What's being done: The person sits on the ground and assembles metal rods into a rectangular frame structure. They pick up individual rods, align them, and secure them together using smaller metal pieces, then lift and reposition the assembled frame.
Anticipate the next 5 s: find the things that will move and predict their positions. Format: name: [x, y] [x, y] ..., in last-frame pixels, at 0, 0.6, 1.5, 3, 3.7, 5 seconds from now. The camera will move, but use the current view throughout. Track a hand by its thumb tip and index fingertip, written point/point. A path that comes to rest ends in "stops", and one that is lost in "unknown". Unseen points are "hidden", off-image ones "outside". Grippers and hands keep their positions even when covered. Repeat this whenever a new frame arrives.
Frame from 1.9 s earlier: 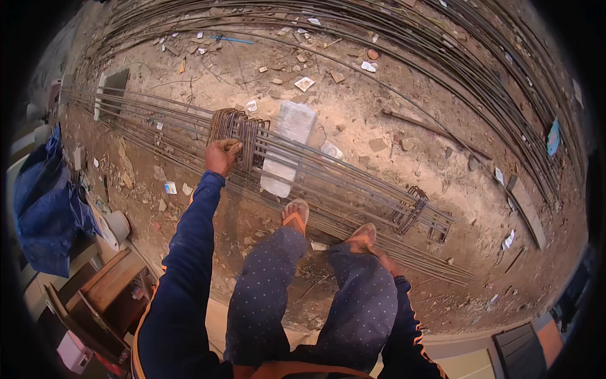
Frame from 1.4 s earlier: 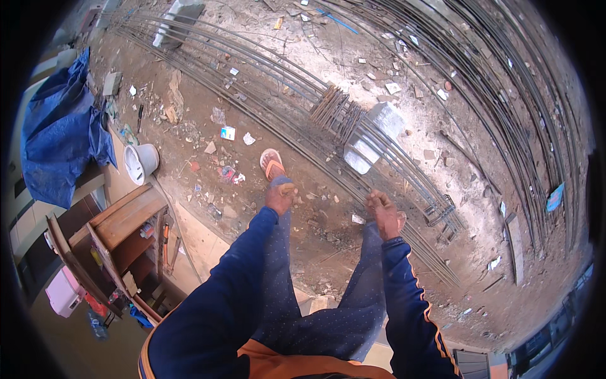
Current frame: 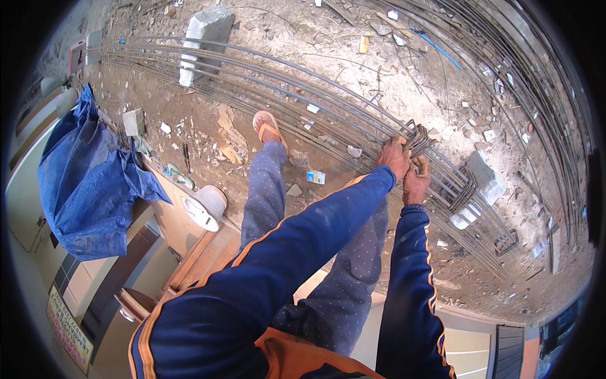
bunch of rectangular steel stirrups: [412, 144] [317, 83] [225, 58] [211, 58] [221, 55] [204, 59]
bundle of long rebar rods: [298, 87] [298, 87] [298, 87] [213, 74] [213, 57] [198, 65]
left hand: [406, 152]/[400, 141] [307, 93]/[305, 94] [213, 54]/[212, 56] [213, 72]/[205, 66] [216, 69]/[207, 61] [198, 70]/[193, 64]
right hand: [408, 160]/[416, 155] [311, 98]/[324, 95] [236, 66]/[246, 65] [245, 91]/[242, 86] [260, 69]/[255, 52] [237, 65]/[242, 46]

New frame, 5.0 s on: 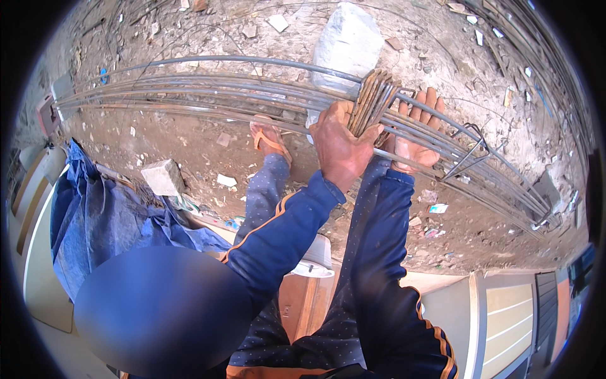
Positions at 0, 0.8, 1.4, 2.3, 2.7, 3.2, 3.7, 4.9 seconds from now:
bunch of rectangular steel stirrups: [372, 102] [246, 77] [245, 69] [261, 72] [261, 72] [261, 72] [261, 72] [195, 61]
bundle of long rebar rods: [289, 90] [285, 89] [281, 86] [221, 74] stops
left hand: [373, 125]/[355, 111] [260, 94]/[244, 91] [247, 76]/[238, 75] [213, 67]/[206, 59] [161, 61]/[159, 53] [62, 79]/[60, 79] unknown
right hand: [451, 137]/[442, 99] [451, 136]/[445, 101] [447, 130]/[438, 93] [426, 126]/[415, 112] [381, 157]/[371, 153] [317, 186]/[315, 182] [259, 171]/[264, 167] [202, 73]/[215, 61]

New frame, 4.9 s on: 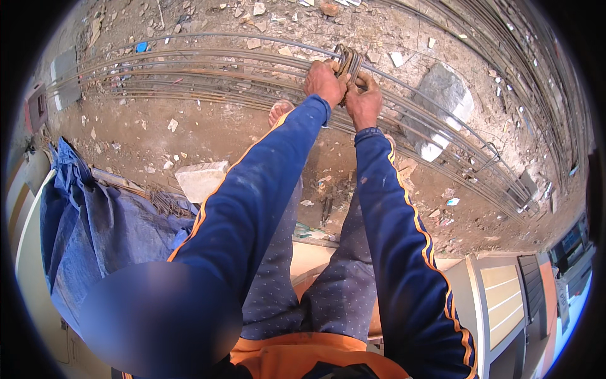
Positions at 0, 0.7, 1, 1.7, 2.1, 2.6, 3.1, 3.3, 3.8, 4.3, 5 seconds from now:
bunch of rectangular steel stirrups: [347, 68] [257, 41] [209, 41] [157, 44] [153, 44] [157, 51] [147, 55] stops
rectangular steel stirrup: hidden hidden hidden hidden hidden hidden hidden hidden [141, 51] [101, 66] [76, 72]
rectangular steel stirrup: hidden hidden hidden hidden hidden hidden hidden hidden [148, 43] [120, 62] [120, 62]
left hand: [346, 75]/[337, 72] [252, 46]/[248, 47] [210, 45]/[207, 46] [160, 49]/[162, 47] [160, 50]/[161, 46] [165, 46]/[167, 46] [144, 27]/[147, 29] [115, 18]/[127, 13] [159, 53]/[156, 56] [115, 60]/[116, 61] [82, 70]/[80, 71]
right hand: [350, 82]/[360, 75] [263, 57]/[273, 45] [220, 54]/[229, 44] [171, 56]/[181, 47] [166, 57]/[177, 46] [182, 52]/[194, 45] [200, 53]/[215, 43] [194, 54]/[211, 43] [185, 56]/[206, 41] [192, 54]/[212, 40] [209, 50]/[225, 36]

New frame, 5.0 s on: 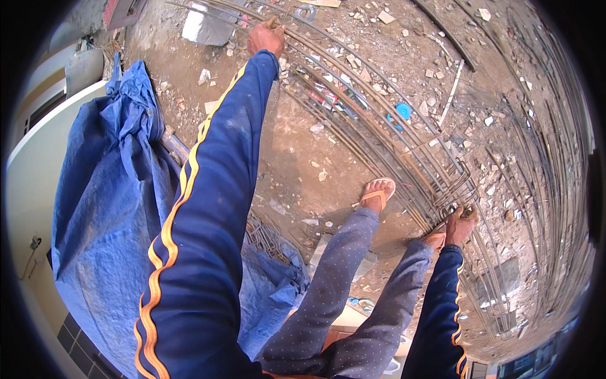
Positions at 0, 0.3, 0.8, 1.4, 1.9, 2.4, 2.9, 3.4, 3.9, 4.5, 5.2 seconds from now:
bunch of rectangular steel stirrups: [452, 194] [452, 194] [452, 194] [452, 194] [453, 185] [450, 183] [448, 182] [450, 186] [457, 192] [453, 201] [453, 201]
rectangular steel stirrup: [277, 27] [278, 32] [283, 41] stops
rectangular steel stirrup: [417, 152] [417, 152] [417, 152] [413, 139] [403, 134] [403, 134] [403, 134] [403, 134] [406, 128] [396, 122] [377, 102]
left hand: [280, 29]/[270, 25] [267, 42]/[262, 46] [265, 51]/[266, 54] [404, 156]/[402, 145] [434, 187]/[425, 181] [414, 159]/[404, 150] [437, 175]/[430, 167] [428, 172]/[426, 160] [411, 149]/[402, 134] [391, 126]/[386, 121] [372, 109]/[369, 104]
right hand: [461, 206]/[473, 205] [461, 204]/[472, 204] [461, 208]/[472, 209] [450, 200]/[458, 201] [438, 193]/[446, 192] [434, 188]/[442, 184] [431, 185]/[438, 180] [438, 186]/[448, 185] [446, 199]/[455, 197] [430, 179]/[441, 176] [424, 172]/[435, 168]

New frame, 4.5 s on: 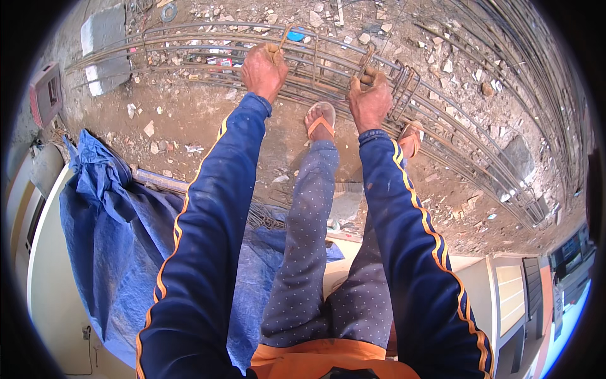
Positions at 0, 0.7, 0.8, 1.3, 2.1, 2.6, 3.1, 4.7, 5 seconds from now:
rectangular steel stirrup: [145, 49] [145, 49] [145, 49] [145, 49] [145, 49] [145, 49] hidden [110, 59] [113, 51]
rectangular steel stirrup: [281, 45] [252, 40] [245, 38] [196, 38] [195, 36] [194, 39] hidden [155, 49] [142, 45]
rectangular steel stirrup: [365, 64] [347, 62] [340, 60] [300, 51] [269, 42] [264, 51] stops
left hand: [280, 52]/[275, 51] [253, 49]/[250, 46] [247, 48]/[244, 46] [197, 48]/[195, 45] [194, 48]/[189, 44] [197, 53]/[194, 50] [159, 60]/[154, 58] [126, 61]/[130, 59] [128, 57]/[131, 56]
right hand: [354, 80]/[367, 72] [343, 77]/[355, 67] [339, 73]/[349, 63] [302, 62]/[310, 52] [275, 56]/[278, 45] [290, 58]/[296, 47] [300, 61]/[314, 52] [189, 54]/[197, 46] [171, 50]/[179, 45]

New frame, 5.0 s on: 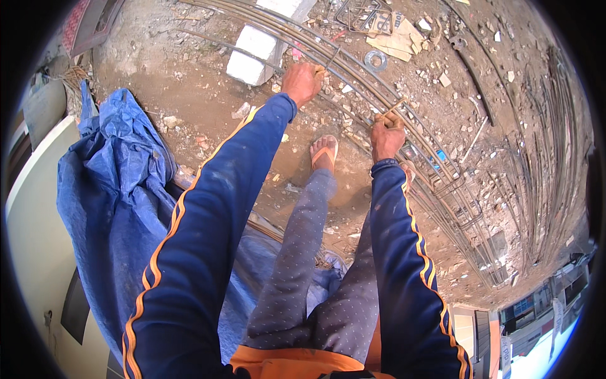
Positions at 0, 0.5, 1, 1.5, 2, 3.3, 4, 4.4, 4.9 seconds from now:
rectangular steel stirrup: [392, 109] [356, 79] [373, 95] stops
left hand: [325, 74]/[321, 72] [324, 75]/[322, 72] [320, 75]/[313, 74] [362, 92]/[357, 77] [378, 85]/[372, 72] [346, 91]/[353, 77] [339, 96]/[352, 78] [344, 76]/[333, 72] [335, 62]/[331, 64]
right hand: [377, 115]/[385, 116] [345, 95]/[350, 93] [359, 107]/[363, 108] [381, 132]/[388, 131] [389, 102]/[393, 91] [418, 143]/[421, 136] stops

